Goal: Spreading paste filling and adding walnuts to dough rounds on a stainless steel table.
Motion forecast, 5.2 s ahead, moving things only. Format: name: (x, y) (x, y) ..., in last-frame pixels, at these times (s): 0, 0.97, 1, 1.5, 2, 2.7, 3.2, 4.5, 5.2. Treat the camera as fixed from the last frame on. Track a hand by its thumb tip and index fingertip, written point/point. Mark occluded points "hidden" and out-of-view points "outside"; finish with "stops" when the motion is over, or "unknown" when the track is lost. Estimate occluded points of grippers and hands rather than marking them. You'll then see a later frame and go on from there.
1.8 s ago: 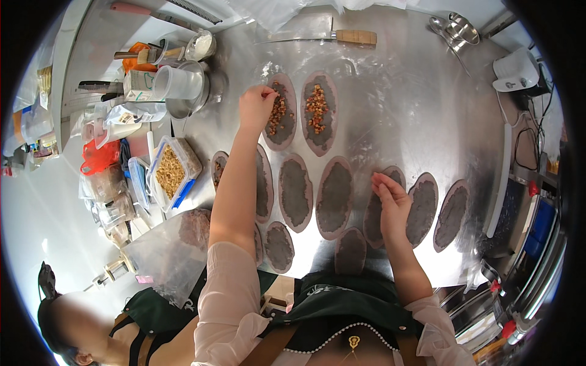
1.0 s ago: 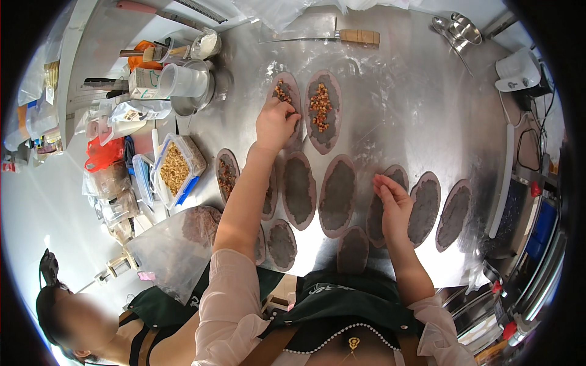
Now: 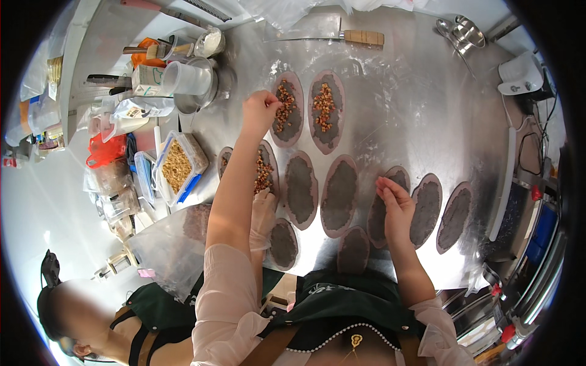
left hand: (278, 104)/(275, 101) (263, 133)/(259, 129) (264, 131)/(261, 127) (282, 112)/(281, 107) (290, 116)/(292, 112) (129, 208)/(129, 211) (218, 218)/(213, 200) (157, 217)/(152, 214) (394, 245)/(396, 246)

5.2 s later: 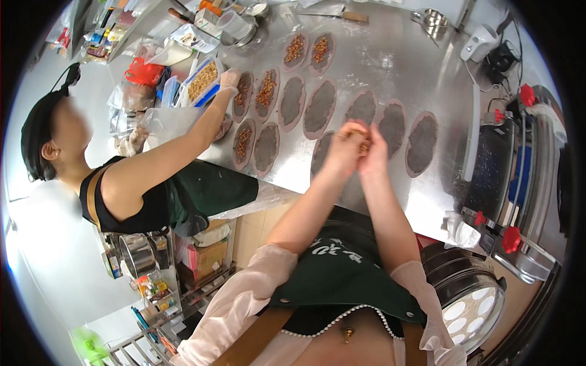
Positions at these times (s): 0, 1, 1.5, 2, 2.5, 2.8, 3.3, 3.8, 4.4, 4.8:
handful of chopped brown walnut pieces: (363, 145) (425, 137) (427, 133) (421, 138) (421, 129) (421, 127) (422, 126) (417, 128) (404, 147) (401, 152)
left hand: (362, 135)/(363, 132) (426, 131)/(428, 127) (426, 127)/(428, 122) (421, 137)/(423, 132) (424, 128)/(425, 123) (423, 126)/(425, 121) (427, 126)/(428, 121) (421, 128)/(422, 122) (408, 147)/(409, 140) (404, 152)/(406, 145)
right hand: (374, 124)/(357, 122) (441, 141)/(437, 132) (444, 135)/(440, 127) (439, 146)/(436, 136) (444, 129)/(438, 121) (445, 129)/(438, 121) (440, 133)/(437, 124) (440, 142)/(439, 133) (429, 146)/(430, 145) (432, 140)/(432, 137)

